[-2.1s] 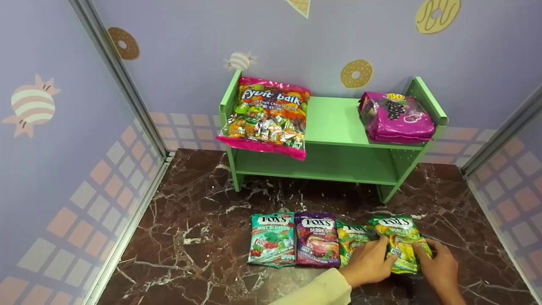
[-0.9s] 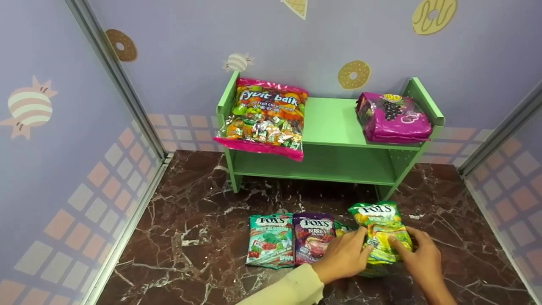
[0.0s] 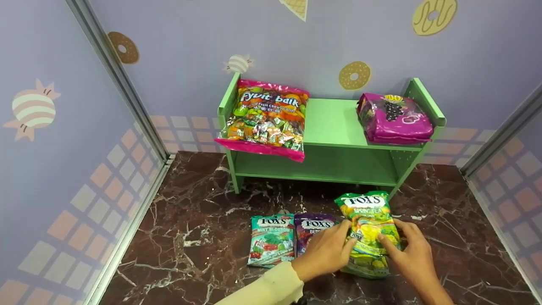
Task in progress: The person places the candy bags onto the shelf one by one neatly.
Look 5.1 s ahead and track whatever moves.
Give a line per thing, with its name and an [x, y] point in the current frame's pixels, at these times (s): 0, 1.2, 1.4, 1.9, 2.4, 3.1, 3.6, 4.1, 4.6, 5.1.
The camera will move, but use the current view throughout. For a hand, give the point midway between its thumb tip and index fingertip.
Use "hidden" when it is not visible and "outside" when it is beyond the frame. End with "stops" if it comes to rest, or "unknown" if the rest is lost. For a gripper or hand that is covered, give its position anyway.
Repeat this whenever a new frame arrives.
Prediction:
green and yellow Fox's candy bag: [369, 224] [354, 201] [352, 195] [349, 180] [345, 166] [337, 145] [335, 128] [332, 119] stops
left hand: [351, 233] [336, 209] [334, 203] [331, 188] [327, 173] [319, 148] [318, 128] [314, 117] [322, 115] [322, 119]
right hand: [381, 222] [368, 203] [367, 197] [364, 181] [360, 167] [352, 144] [348, 126] [337, 122] stops

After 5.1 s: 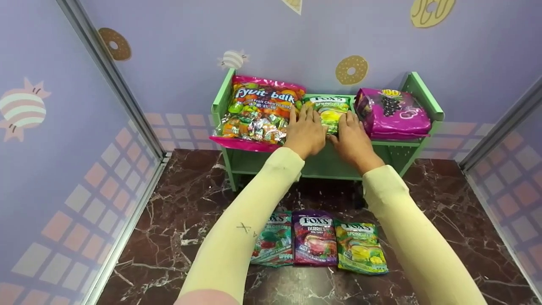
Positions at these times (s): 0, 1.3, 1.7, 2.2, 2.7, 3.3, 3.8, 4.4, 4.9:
left hand: [319, 115] [332, 136] [332, 145] [329, 160] [323, 170] [322, 180] [324, 187] [325, 192] [325, 197]
right hand: [332, 121] [335, 136] [334, 146] [333, 159] [332, 170] [334, 179] [335, 185] [337, 190] [341, 196]

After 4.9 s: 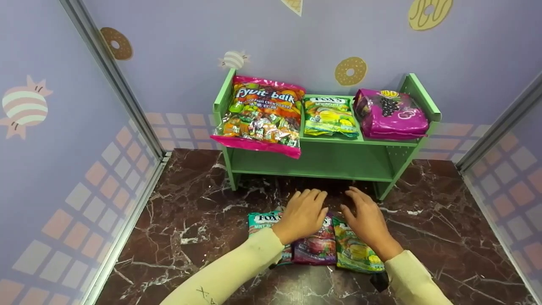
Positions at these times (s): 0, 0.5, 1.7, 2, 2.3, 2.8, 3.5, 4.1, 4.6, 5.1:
left hand: [324, 196] [325, 202] [328, 213] [328, 216] [329, 218] [328, 224] [328, 231] [330, 237] [332, 241] [338, 240]
right hand: [340, 195] [342, 201] [348, 212] [350, 214] [352, 217] [354, 220] [360, 225] [366, 227] [369, 231] [370, 234]

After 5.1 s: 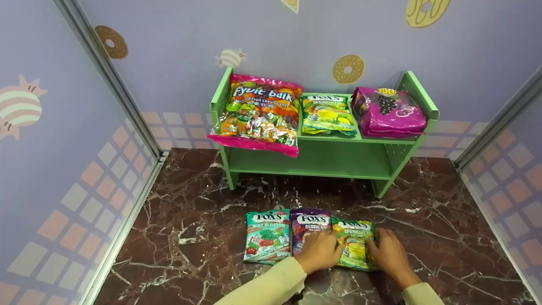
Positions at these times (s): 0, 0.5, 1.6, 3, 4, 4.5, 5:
green and yellow Fox's candy bag: [356, 243] [356, 242] [357, 242] [358, 242] [359, 236] [358, 231] [357, 226]
left hand: [337, 239] [340, 237] [341, 234] [343, 233] [339, 226] [339, 223] [338, 219]

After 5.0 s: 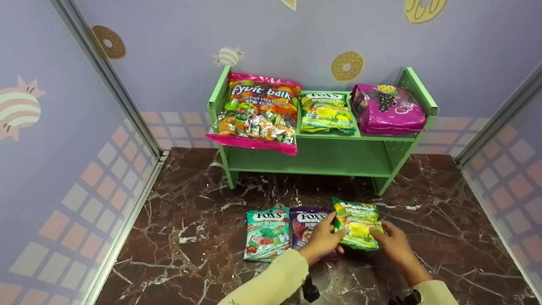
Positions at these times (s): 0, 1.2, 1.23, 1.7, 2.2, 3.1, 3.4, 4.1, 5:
green and yellow Fox's candy bag: [357, 224] [355, 208] [356, 208] [355, 203] [353, 198] [348, 190] [348, 189] [348, 185] [349, 180]
left hand: [337, 217] [335, 202] [335, 202] [333, 197] [331, 191] [326, 184] [326, 182] [328, 180] [330, 179]
right hand: [369, 220] [367, 204] [367, 203] [366, 198] [364, 193] [363, 188] [362, 188] [357, 190] [358, 184]

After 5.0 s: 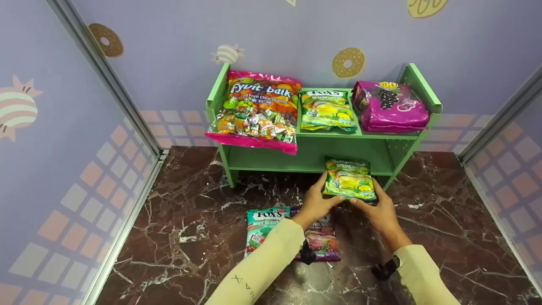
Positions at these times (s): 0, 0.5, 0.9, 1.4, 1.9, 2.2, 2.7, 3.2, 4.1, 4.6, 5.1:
green and yellow Fox's candy bag: [350, 179] [350, 176] [350, 172] [349, 168] [350, 164] [349, 162] [348, 157] [349, 157] [357, 157] [362, 156] [366, 156]
left hand: [331, 178] [330, 176] [330, 174] [329, 175] [330, 175] [330, 176] [329, 175] [329, 175] [339, 175] [344, 174] [348, 175]
right hand: [359, 183] [359, 179] [359, 177] [360, 175] [360, 170] [359, 168] [359, 165] [360, 168] [371, 168] [376, 168] [381, 168]

